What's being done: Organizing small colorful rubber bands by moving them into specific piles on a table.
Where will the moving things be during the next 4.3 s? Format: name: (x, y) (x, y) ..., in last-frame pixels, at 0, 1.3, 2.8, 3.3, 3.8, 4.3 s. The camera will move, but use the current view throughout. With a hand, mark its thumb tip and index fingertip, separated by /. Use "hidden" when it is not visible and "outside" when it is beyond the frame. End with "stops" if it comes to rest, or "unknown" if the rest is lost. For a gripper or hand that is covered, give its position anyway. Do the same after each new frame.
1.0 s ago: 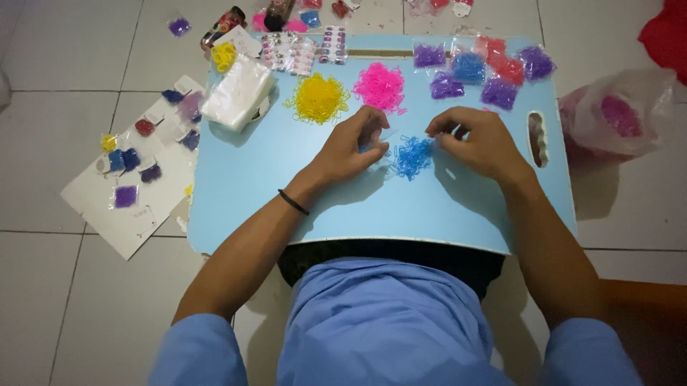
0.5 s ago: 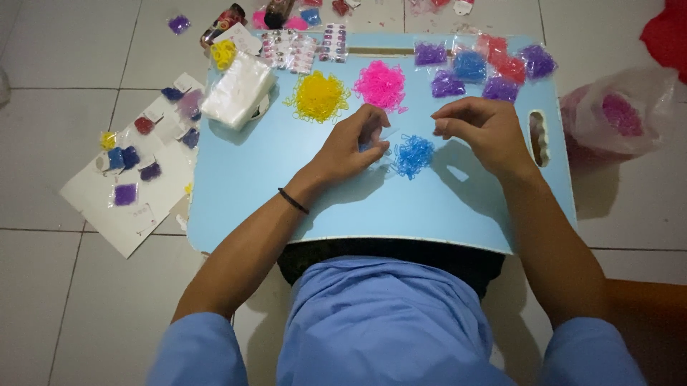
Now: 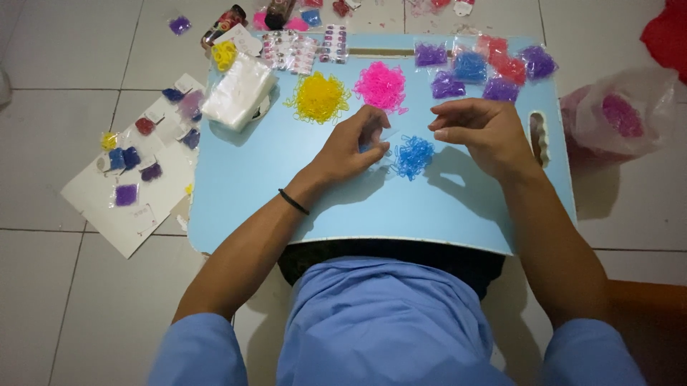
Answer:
right hand: (439, 138)/(439, 110) (434, 138)/(437, 115) (424, 144)/(424, 141) (423, 141)/(418, 132) (417, 147)/(413, 141) (423, 147)/(420, 139)

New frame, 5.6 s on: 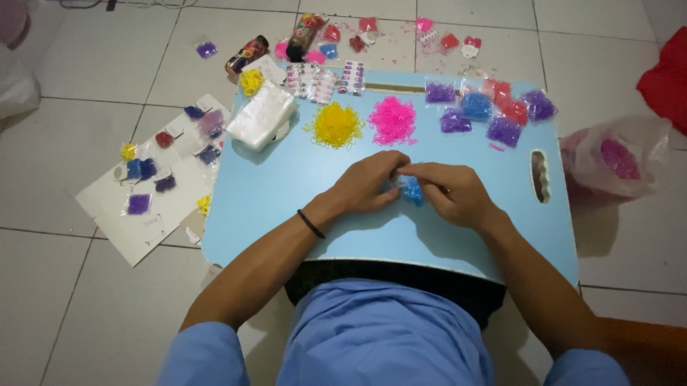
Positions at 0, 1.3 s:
right hand: (420, 176)/(402, 173) (427, 190)/(432, 180)

